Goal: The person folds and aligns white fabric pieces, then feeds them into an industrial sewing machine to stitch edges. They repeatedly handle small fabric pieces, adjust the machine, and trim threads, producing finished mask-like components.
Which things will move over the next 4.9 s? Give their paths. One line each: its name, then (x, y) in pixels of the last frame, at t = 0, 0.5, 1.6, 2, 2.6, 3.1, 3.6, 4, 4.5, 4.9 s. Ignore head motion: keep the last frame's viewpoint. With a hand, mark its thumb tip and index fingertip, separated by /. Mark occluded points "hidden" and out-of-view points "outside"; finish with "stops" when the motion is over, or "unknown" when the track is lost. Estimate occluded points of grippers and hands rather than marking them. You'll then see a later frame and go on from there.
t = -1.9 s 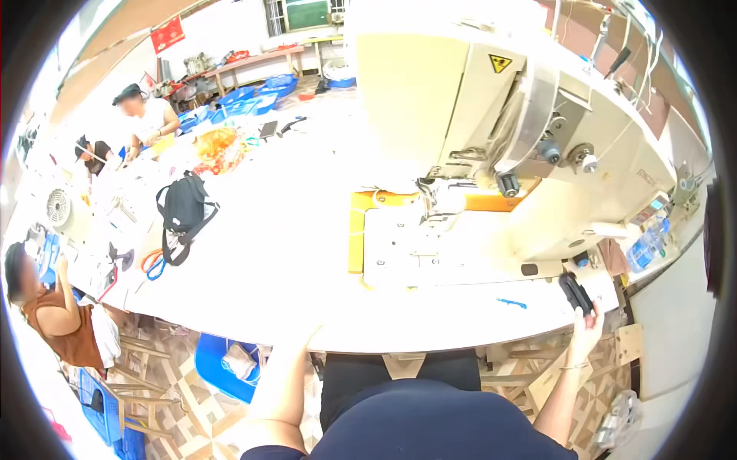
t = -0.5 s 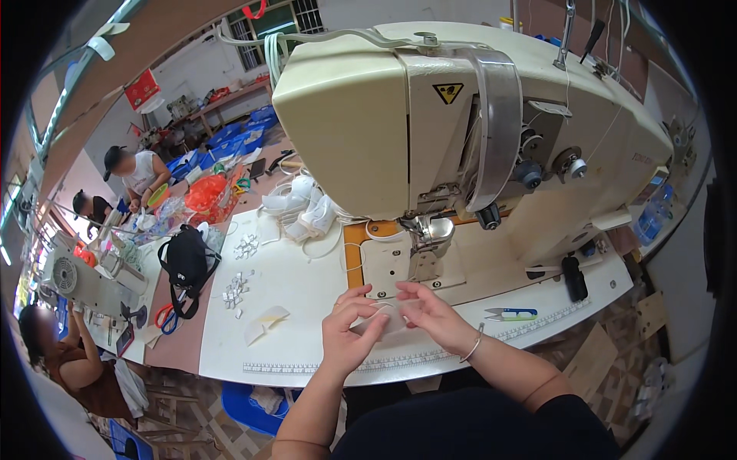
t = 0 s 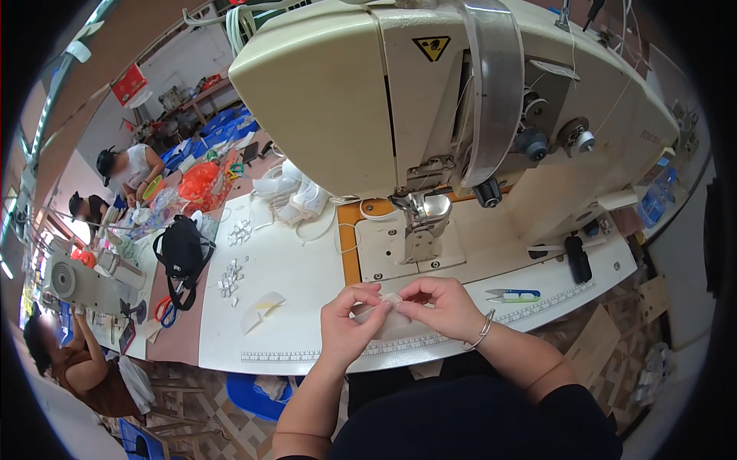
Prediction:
beige fabric piece: (388, 310) (387, 300) (403, 232) (404, 231) (404, 231) (403, 226) (402, 224) (402, 222) (403, 223) (393, 243)
left hand: (385, 306)/(379, 303) (396, 306)/(375, 273) (403, 218)/(403, 210) (404, 214)/(404, 207) (403, 218)/(404, 213) (400, 212)/(399, 205) (400, 204)/(399, 201) (399, 199)/(399, 201) (396, 203)/(399, 204) (386, 259)/(390, 259)
right hand: (401, 308)/(399, 300) (409, 295)/(407, 294) (490, 308)/(492, 306) stops

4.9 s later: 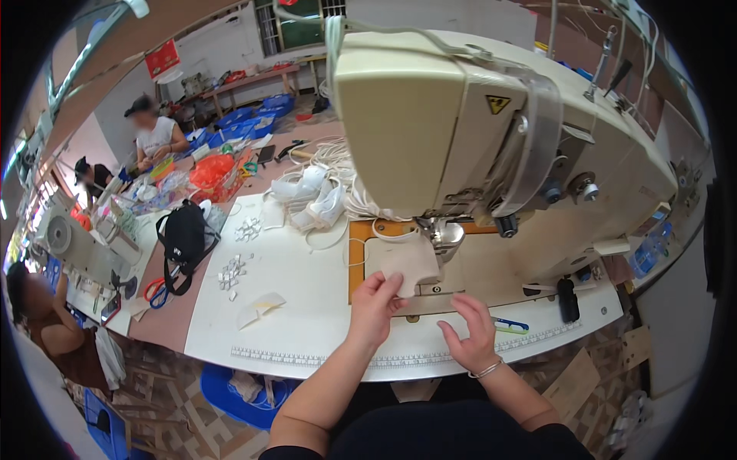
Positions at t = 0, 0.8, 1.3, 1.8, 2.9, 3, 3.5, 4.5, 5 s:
beige fabric piece: (403, 262) (401, 352) (437, 307) (444, 326) (411, 288) (409, 288) (401, 289) hidden hidden
white fabric piece: (273, 213) (273, 213) (270, 214) (246, 178) (411, 320) (407, 321) (403, 319) (407, 311) (422, 293)
left hand: (394, 276)/(398, 277) (397, 366)/(388, 369) (266, 220)/(258, 223) (247, 182)/(241, 178) (401, 303)/(398, 297) (400, 306)/(396, 299) (390, 299)/(384, 292) (399, 292)/(392, 282) (407, 260)/(398, 249)
right hand: (444, 318)/(453, 305) (411, 357)/(406, 350) (442, 306)/(441, 302) (453, 324)/(450, 314) (429, 322)/(424, 300) (423, 322)/(419, 305) (465, 249)/(477, 231) (421, 307)/(418, 300) (434, 278)/(435, 271)

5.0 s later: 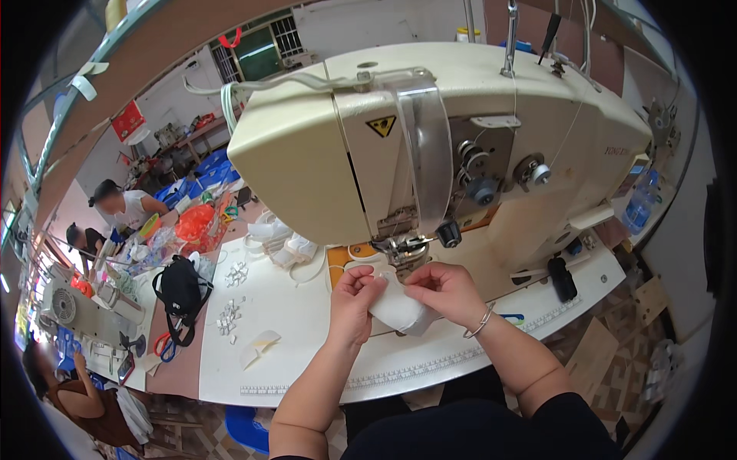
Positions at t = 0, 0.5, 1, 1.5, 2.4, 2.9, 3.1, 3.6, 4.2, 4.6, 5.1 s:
white fabric piece: (401, 308) (405, 290) (406, 291) (408, 290) (410, 290) (406, 285) (407, 284) (401, 283) (388, 280) stops
left hand: (379, 279)/(371, 271) (377, 256)/(368, 250) (381, 252)/(372, 247) (380, 252)/(374, 249) (380, 251)/(375, 245) (395, 281)/(393, 268) (398, 282)/(394, 268) (392, 274)/(387, 262) (392, 272)/(386, 257) (389, 277)/(383, 260) (389, 271)/(384, 253)
right hand: (409, 292)/(410, 285) (411, 269)/(421, 263) (417, 269)/(425, 262) (416, 268)/(425, 262) (416, 267)/(425, 260) (423, 279)/(421, 266) (430, 279)/(427, 266) (422, 278)/(423, 269) (408, 281)/(409, 274) (401, 298)/(401, 296) (397, 296)/(398, 295)

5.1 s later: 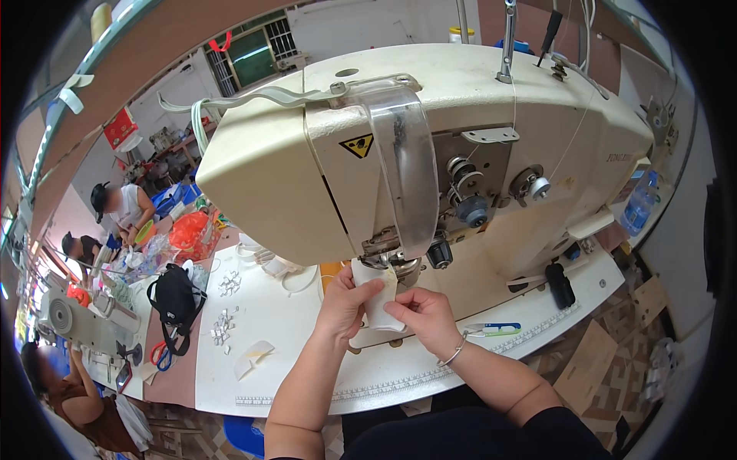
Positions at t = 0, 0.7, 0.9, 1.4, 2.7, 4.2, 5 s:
white fabric piece: (378, 294) (376, 295) (375, 295) (377, 294) (377, 287) (380, 280) (376, 273)
left hand: (380, 284)/(376, 265) (368, 269)/(371, 256) (366, 270)/(368, 257) (369, 271)/(366, 258) (375, 277)/(370, 264) (370, 266)/(369, 256) (380, 271)/(379, 259)
right hand: (389, 309)/(391, 307) (382, 291)/(384, 289) (388, 293)/(386, 296) (393, 293)/(392, 295) (401, 286)/(402, 292) (388, 292)/(389, 291) (401, 287)/(396, 277)

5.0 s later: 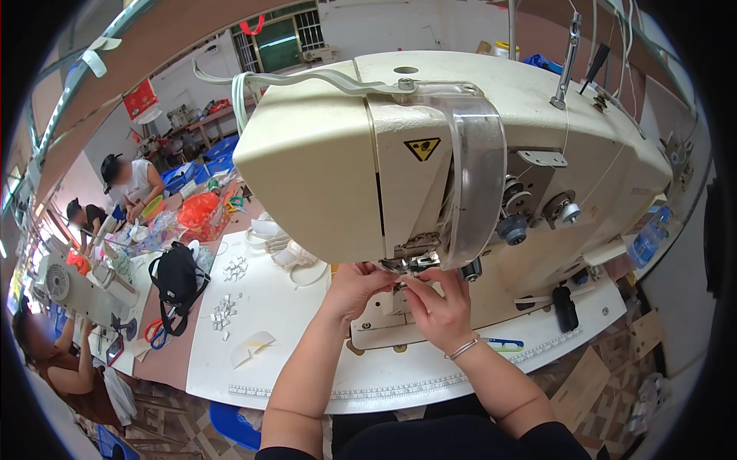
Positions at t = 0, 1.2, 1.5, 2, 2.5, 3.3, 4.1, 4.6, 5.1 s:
white fabric piece: (391, 275) (368, 265) (384, 351) (345, 370) (355, 371) (371, 373) (374, 358) (371, 346) (365, 349)
yellow adhesive strip: (254, 346) (254, 346) (254, 346) (259, 348) (288, 351) (354, 352) (390, 365) (369, 364) (368, 363)
translucent backing sheet: (251, 348) (251, 348) (251, 348) (258, 345) (301, 368) (253, 355) stops
left hand: (397, 273)/(396, 261) (368, 268)/(364, 262) (375, 381)/(369, 368) (260, 356)/(248, 343) (309, 383)/(305, 368) (334, 367)/(323, 347) (368, 364)/(369, 347) (363, 369)/(369, 349) (362, 370)/(367, 349)
right hand: (415, 293)/(412, 281) (407, 327)/(407, 316) (390, 355)/(385, 343) (334, 360)/(330, 350) (316, 378)/(309, 372) (372, 329)/(369, 329) (401, 355)/(396, 345) (379, 361)/(383, 344) (376, 358)/(383, 344)

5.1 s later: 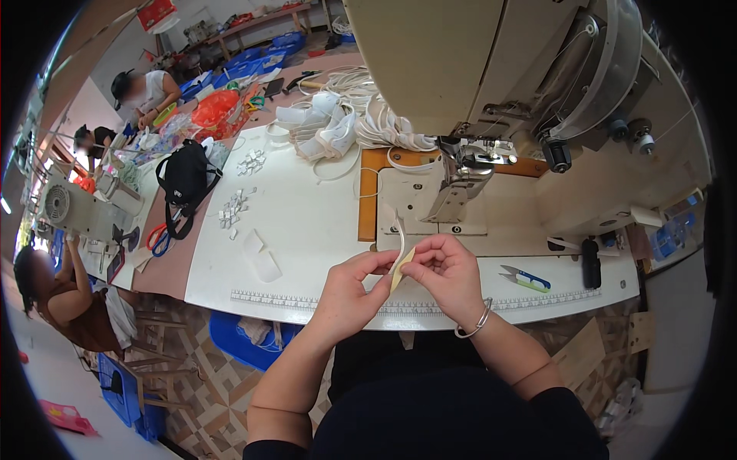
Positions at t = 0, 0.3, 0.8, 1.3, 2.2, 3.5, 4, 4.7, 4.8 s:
white fabric piece: (397, 253) (399, 254) (391, 247) (395, 263) (398, 267) (365, 256) (363, 268) (374, 281) (370, 281)
yellow adhesive strip: (402, 269) (401, 271) (398, 269) (403, 272) (403, 287) (381, 269) (384, 275) (376, 269) (367, 268)
left hand: (390, 279)/(398, 255) (391, 279)/(399, 257) (391, 282)/(393, 264) (386, 288)/(388, 268) (387, 294)/(388, 262) (378, 267)/(371, 268) (378, 269)/(350, 231) (348, 254)/(356, 239) (343, 260)/(356, 245)
right hand: (406, 266)/(416, 251) (406, 267)/(416, 253) (400, 272)/(404, 261) (404, 262)/(405, 261) (412, 272)/(420, 221) (403, 269)/(403, 263) (405, 273)/(399, 270) (399, 279)/(395, 274) (395, 279)/(392, 273)

